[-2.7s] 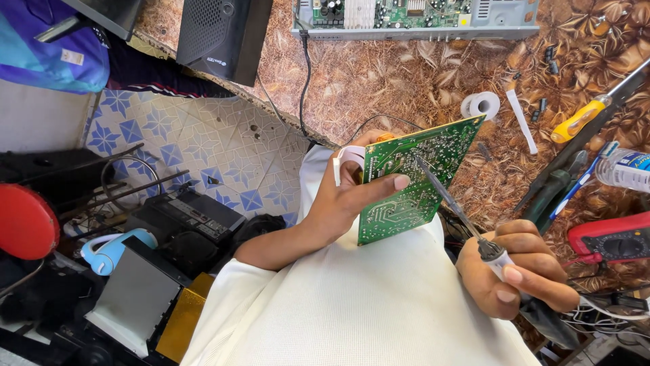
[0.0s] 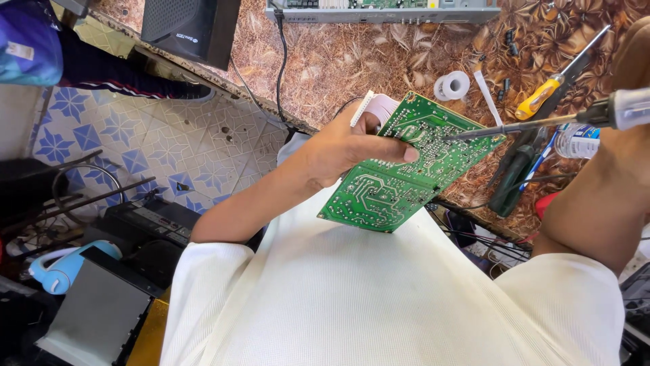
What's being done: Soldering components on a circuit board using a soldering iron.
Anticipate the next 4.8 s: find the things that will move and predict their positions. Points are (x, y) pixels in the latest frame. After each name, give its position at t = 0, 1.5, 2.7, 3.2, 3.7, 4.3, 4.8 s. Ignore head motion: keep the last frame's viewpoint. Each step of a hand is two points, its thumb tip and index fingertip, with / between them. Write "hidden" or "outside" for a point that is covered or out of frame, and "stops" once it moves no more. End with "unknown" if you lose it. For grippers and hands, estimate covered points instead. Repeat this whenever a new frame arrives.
green circuit board: (408, 166) (402, 162) (397, 152) (397, 152) (396, 151) (398, 153) (409, 156)
soldering iron: (594, 114) (575, 124) (483, 243) (479, 235) (478, 238) (482, 247) (573, 160)
left hand: (415, 158)/(420, 132) (411, 155)/(414, 132) (396, 150)/(396, 130) (397, 150)/(395, 132) (396, 149)/(395, 131) (396, 150)/(396, 130) (414, 155)/(412, 137)
right hand: outside/(617, 91) outside/(623, 103) (496, 293)/(504, 271) (491, 276)/(501, 262) (489, 283)/(500, 266) (500, 292)/(505, 271) (618, 150)/(580, 165)

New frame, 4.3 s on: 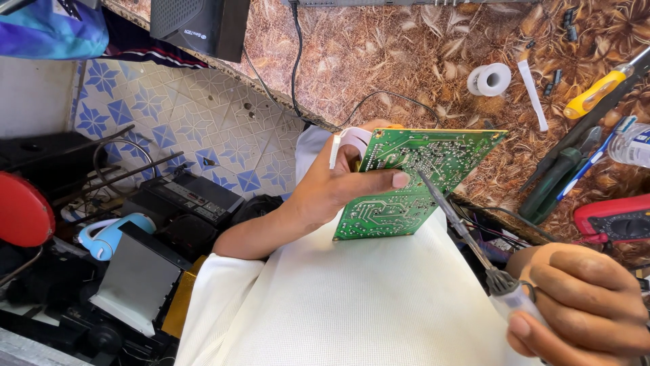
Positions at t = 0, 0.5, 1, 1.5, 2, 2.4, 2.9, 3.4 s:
green circuit board: (409, 180) (422, 186) (416, 194) (410, 197) stops
soldering iron: (500, 282) (627, 183) (629, 142) (628, 138) (622, 140) (621, 130) (616, 136) (614, 146)
left hand: (407, 180)/(410, 151) (426, 188)/(427, 163) (423, 197)/(426, 176) (417, 197)/(419, 166) (414, 195)/(421, 168) stops
right hand: (514, 336)/(522, 313) outside/(636, 189) outside outside outside outside outside outside

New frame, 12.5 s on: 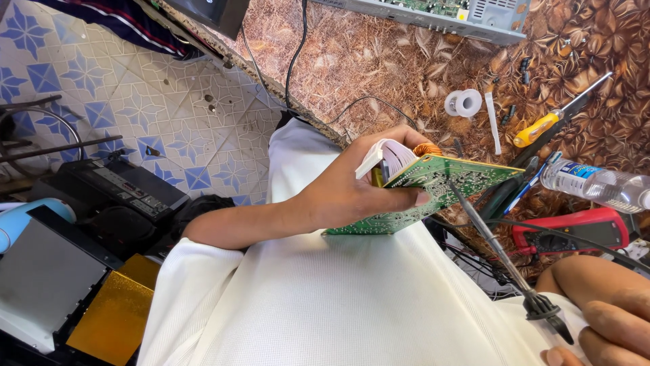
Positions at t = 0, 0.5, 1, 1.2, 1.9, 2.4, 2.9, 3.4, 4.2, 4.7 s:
green circuit board: (427, 190) (426, 187) (416, 173) (419, 156) (447, 149) (448, 150) (448, 150) (450, 152) (445, 151) (450, 158)
soldering iron: hidden hidden (570, 315) (558, 261) (520, 214) (513, 217) (507, 230) (502, 230) (565, 207) (560, 164)
left hand: (428, 200)/(434, 164) (426, 194)/(430, 162) (414, 173)/(407, 142) (409, 166)/(401, 130) (429, 164)/(417, 135) (431, 166)/(420, 136) (432, 165)/(422, 136) (435, 165)/(425, 137) (427, 163)/(414, 128) (418, 184)/(407, 126)

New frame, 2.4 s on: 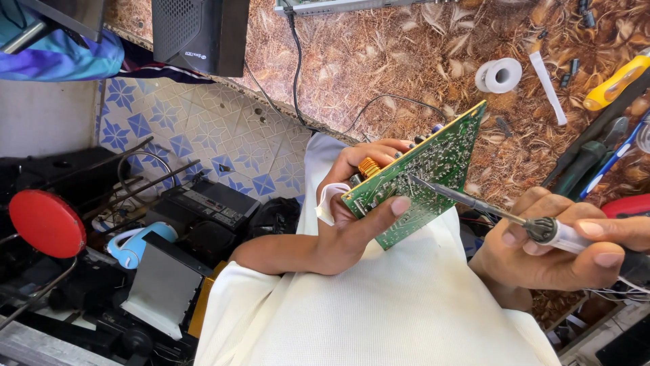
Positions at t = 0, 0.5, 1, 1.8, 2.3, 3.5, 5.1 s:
green circuit board: (421, 177) (423, 176) (426, 178) (426, 173) (436, 178) (503, 197) (473, 198)
soldering iron: (541, 231) (543, 242) (538, 241) (616, 214) (590, 165) hidden (573, 266)
left hand: (401, 200)/(391, 164) (404, 198)/(394, 163) (407, 198)/(398, 163) (404, 192)/(391, 151) (395, 218)/(382, 150) (413, 209)/(405, 204) (398, 232)/(408, 219)
right hand: (604, 256)/(569, 238) (606, 272)/(562, 252) (601, 273)/(555, 250) (621, 266)/(636, 233) (548, 200)/(589, 189) (598, 133)/(582, 147) (608, 284)/(568, 265)

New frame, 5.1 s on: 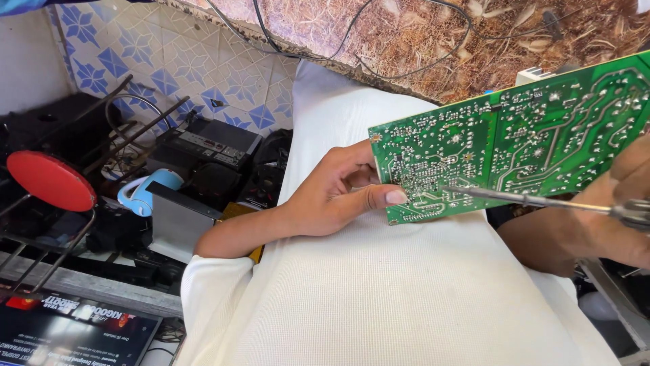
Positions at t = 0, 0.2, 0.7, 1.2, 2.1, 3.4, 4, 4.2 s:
green circuit board: (508, 142) (503, 138) (507, 139) (510, 135) (432, 22) (405, 3) (393, 4) (388, 11)
soldering iron: (630, 213) (609, 211) (599, 210) (603, 220) outside outside outside outside
left hand: (401, 193)/(414, 173) (398, 193)/(416, 167) (402, 197)/(420, 170) (405, 196)/(420, 167) (366, 109)/(362, 93) (364, 77)/(361, 61) (358, 75)/(355, 51) (356, 80)/(356, 64)
right hand: outside/(620, 210) outside/(624, 213) outside/(631, 214) outside/(638, 223) outside outside outside outside

